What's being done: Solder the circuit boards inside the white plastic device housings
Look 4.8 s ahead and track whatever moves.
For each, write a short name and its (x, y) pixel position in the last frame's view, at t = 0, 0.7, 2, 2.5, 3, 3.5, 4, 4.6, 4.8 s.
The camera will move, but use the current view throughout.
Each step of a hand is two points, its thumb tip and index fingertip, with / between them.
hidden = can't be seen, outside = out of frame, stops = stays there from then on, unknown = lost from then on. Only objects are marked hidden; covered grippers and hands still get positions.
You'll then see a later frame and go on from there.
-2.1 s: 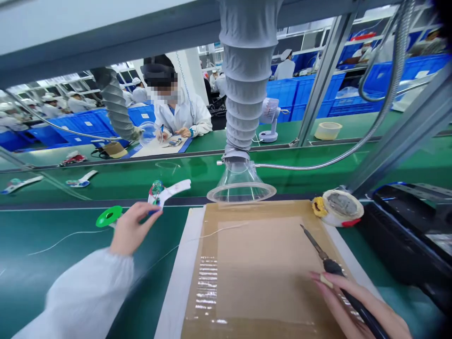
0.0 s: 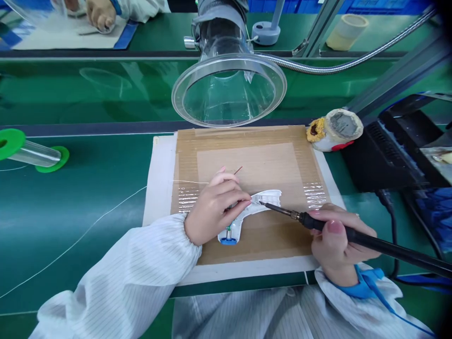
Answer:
black soldering iron: (321, 225) (315, 228) (314, 222) (287, 202) (326, 212) (318, 225) (310, 206) (288, 207) (309, 211)
thin solder wire: (175, 181) (177, 185) (175, 172) (178, 167) stops
left hand: (249, 200)/(250, 204) (249, 200)/(251, 205) (231, 174)/(235, 175) (249, 180)/(251, 184) (244, 200)/(248, 207) stops
right hand: (324, 219)/(305, 217) (307, 220)/(297, 219) (306, 218)/(297, 212) (275, 204)/(268, 189) (312, 216)/(305, 198) (309, 221)/(300, 214) (294, 206)/(291, 190) (274, 206)/(266, 189) (290, 210)/(286, 193)

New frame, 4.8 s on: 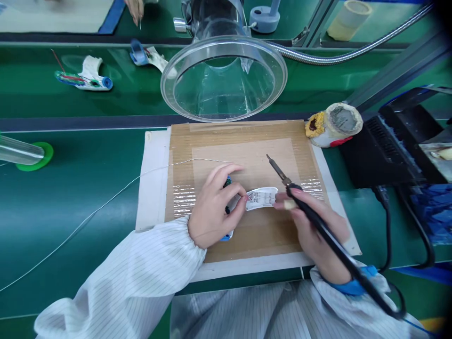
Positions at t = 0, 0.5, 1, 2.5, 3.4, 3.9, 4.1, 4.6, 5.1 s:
black soldering iron: (307, 209) (316, 222) hidden (322, 222) hidden hidden hidden (311, 202) (284, 209)
white housing with circuit board: (242, 203) (243, 203) (242, 203) (256, 202) outside stops
white housing with circuit board: hidden hidden hidden outside outside outside (9, 84) (224, 213) (232, 212)
thin solder wire: (172, 165) (172, 165) (172, 165) (172, 165) (172, 165) (172, 165) (172, 165) (172, 165) (144, 173)
left hand: (242, 196)/(245, 201) (242, 195)/(245, 202) (242, 196)/(245, 202) (244, 207)/(251, 204) (27, 81)/(20, 91) (3, 64)/outside outside (205, 231)/(195, 212) (213, 162)/(215, 164)
right hand: (288, 208)/(284, 191) (314, 218)/(296, 211) unknown

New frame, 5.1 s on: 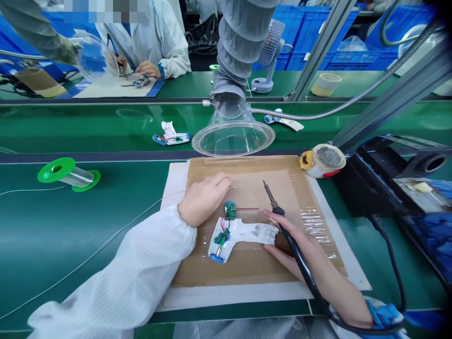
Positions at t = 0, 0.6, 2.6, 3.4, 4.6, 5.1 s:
black soldering iron: (287, 234) (323, 229) hidden (283, 230) (313, 247) (290, 230)
thin solder wire: (169, 196) (161, 215) (164, 202) (188, 193) stops
left hand: (223, 189)/(225, 190) (226, 197)/(232, 197) (223, 184)/(227, 187) (245, 217)/(246, 220) (245, 221)/(247, 227) (245, 220)/(246, 226)
right hand: (270, 242)/(266, 214) (306, 226)/(311, 218) unknown

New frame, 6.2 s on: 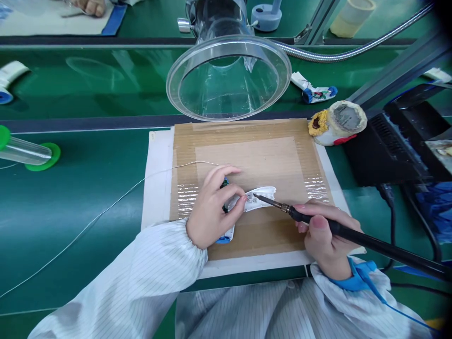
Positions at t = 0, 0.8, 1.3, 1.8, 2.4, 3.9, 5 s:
black soldering iron: (316, 222) (287, 202) (287, 199) (289, 200) (301, 204) (306, 222) (313, 202)
white housing with circuit board: (241, 204) (239, 203) (24, 3) stops
white housing with circuit board: (8, 79) (8, 79) (2, 48) (138, 138) (239, 205) (236, 200) (235, 199)
thin solder wire: (174, 168) (174, 168) (174, 168) (174, 168) (174, 168) (172, 176) (172, 148)
left hand: (241, 194)/(244, 202) (240, 195)/(245, 200) (48, 54)/(60, 76) unknown
right hand: (305, 215)/(292, 211) (263, 208)/(267, 183) (264, 208)/(269, 183) (266, 205)/(271, 183) (269, 215)/(282, 184) (293, 214)/(281, 212) (293, 201)/(288, 186)

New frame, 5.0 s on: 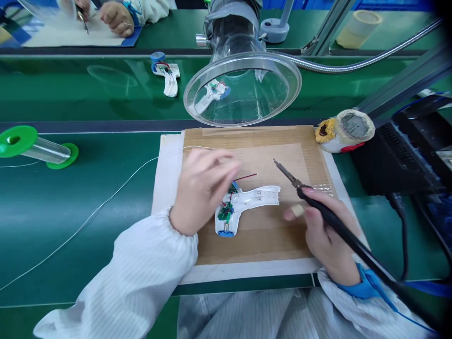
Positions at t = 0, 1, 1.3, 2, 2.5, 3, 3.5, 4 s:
black soldering iron: (321, 208) (316, 221) (314, 219) (295, 202) (293, 204) (320, 213) (316, 218) (302, 214)
left hand: (230, 167)/(238, 164) (245, 193)/(248, 199) (245, 192)/(248, 198) (246, 193)/(249, 199) (244, 201)/(245, 207) (243, 197)/(247, 205) stops
right hand: (301, 206)/(296, 191) (308, 217)/(296, 211) (304, 215)/(294, 209) (274, 200)/(274, 181) (273, 204)/(271, 186) (298, 211)/(290, 196) (309, 212)/(296, 209) (270, 216)/(275, 195)

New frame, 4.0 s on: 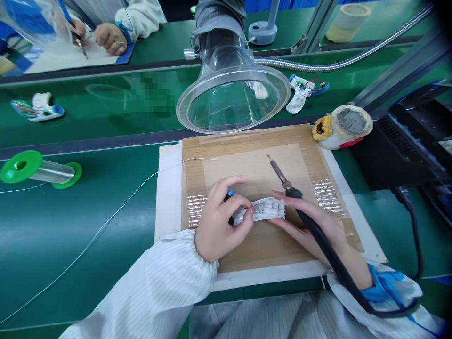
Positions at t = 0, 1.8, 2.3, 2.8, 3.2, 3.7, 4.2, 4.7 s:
black soldering iron: (305, 217) (289, 213) (312, 210) (288, 212) (316, 216) (316, 237) (318, 234) (319, 230)
white housing with circuit board: (249, 212) (141, 100) stops
white housing with circuit board: (40, 109) (86, 92) (198, 206) (237, 224) (241, 218) (244, 216) (240, 219) (239, 219)
thin solder wire: (182, 161) (182, 161) (182, 161) (152, 178) (174, 195) (175, 209) (174, 198) (187, 171)
left hand: (247, 206)/(251, 213) (101, 113)/(95, 116) (173, 255)/(177, 250) (204, 161)/(207, 164) (241, 213)/(244, 218) (243, 212)/(245, 218) (241, 205)/(244, 210) (247, 197)/(247, 205)
right hand: (273, 220)/(276, 200) (273, 220)/(274, 203) (279, 211)/(291, 191) (267, 219)/(266, 195) (295, 217)/(289, 202) (307, 232)/(290, 229) unknown

